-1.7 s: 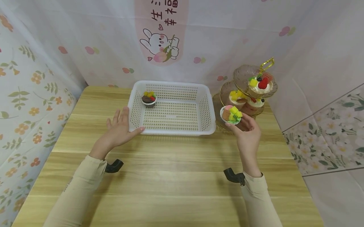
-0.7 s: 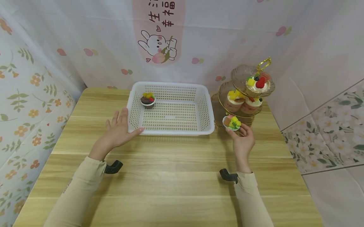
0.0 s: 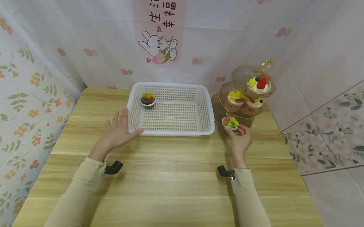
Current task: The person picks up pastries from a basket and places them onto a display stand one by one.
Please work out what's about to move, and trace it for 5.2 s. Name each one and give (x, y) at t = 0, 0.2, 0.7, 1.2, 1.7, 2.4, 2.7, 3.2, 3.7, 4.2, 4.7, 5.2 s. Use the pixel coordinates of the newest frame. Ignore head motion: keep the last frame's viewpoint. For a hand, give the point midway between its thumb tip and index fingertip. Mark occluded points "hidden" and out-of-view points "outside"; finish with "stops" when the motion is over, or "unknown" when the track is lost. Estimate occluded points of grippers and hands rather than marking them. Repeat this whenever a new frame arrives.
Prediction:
chocolate cupcake with fruit toppings: (148, 101) (148, 101) (148, 101) (148, 101) (148, 101) (148, 101) (148, 101) (148, 101) (148, 100) (148, 100) (154, 94) (173, 91)
right hand: (235, 126) (235, 125) (234, 123) (233, 124) (234, 127) (230, 119) (208, 107) (162, 90) (153, 99) (151, 100) (157, 94) (179, 92)

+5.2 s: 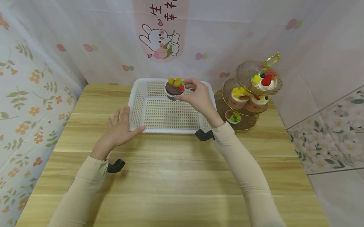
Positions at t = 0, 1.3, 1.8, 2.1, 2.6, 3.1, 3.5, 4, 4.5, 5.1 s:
chocolate cupcake with fruit toppings: (175, 88) (259, 119) (263, 123) (261, 127) (255, 124) (252, 120) (250, 120) stops
right hand: (181, 89) (265, 123) (269, 127) (266, 130) (260, 127) (257, 123) (254, 121) stops

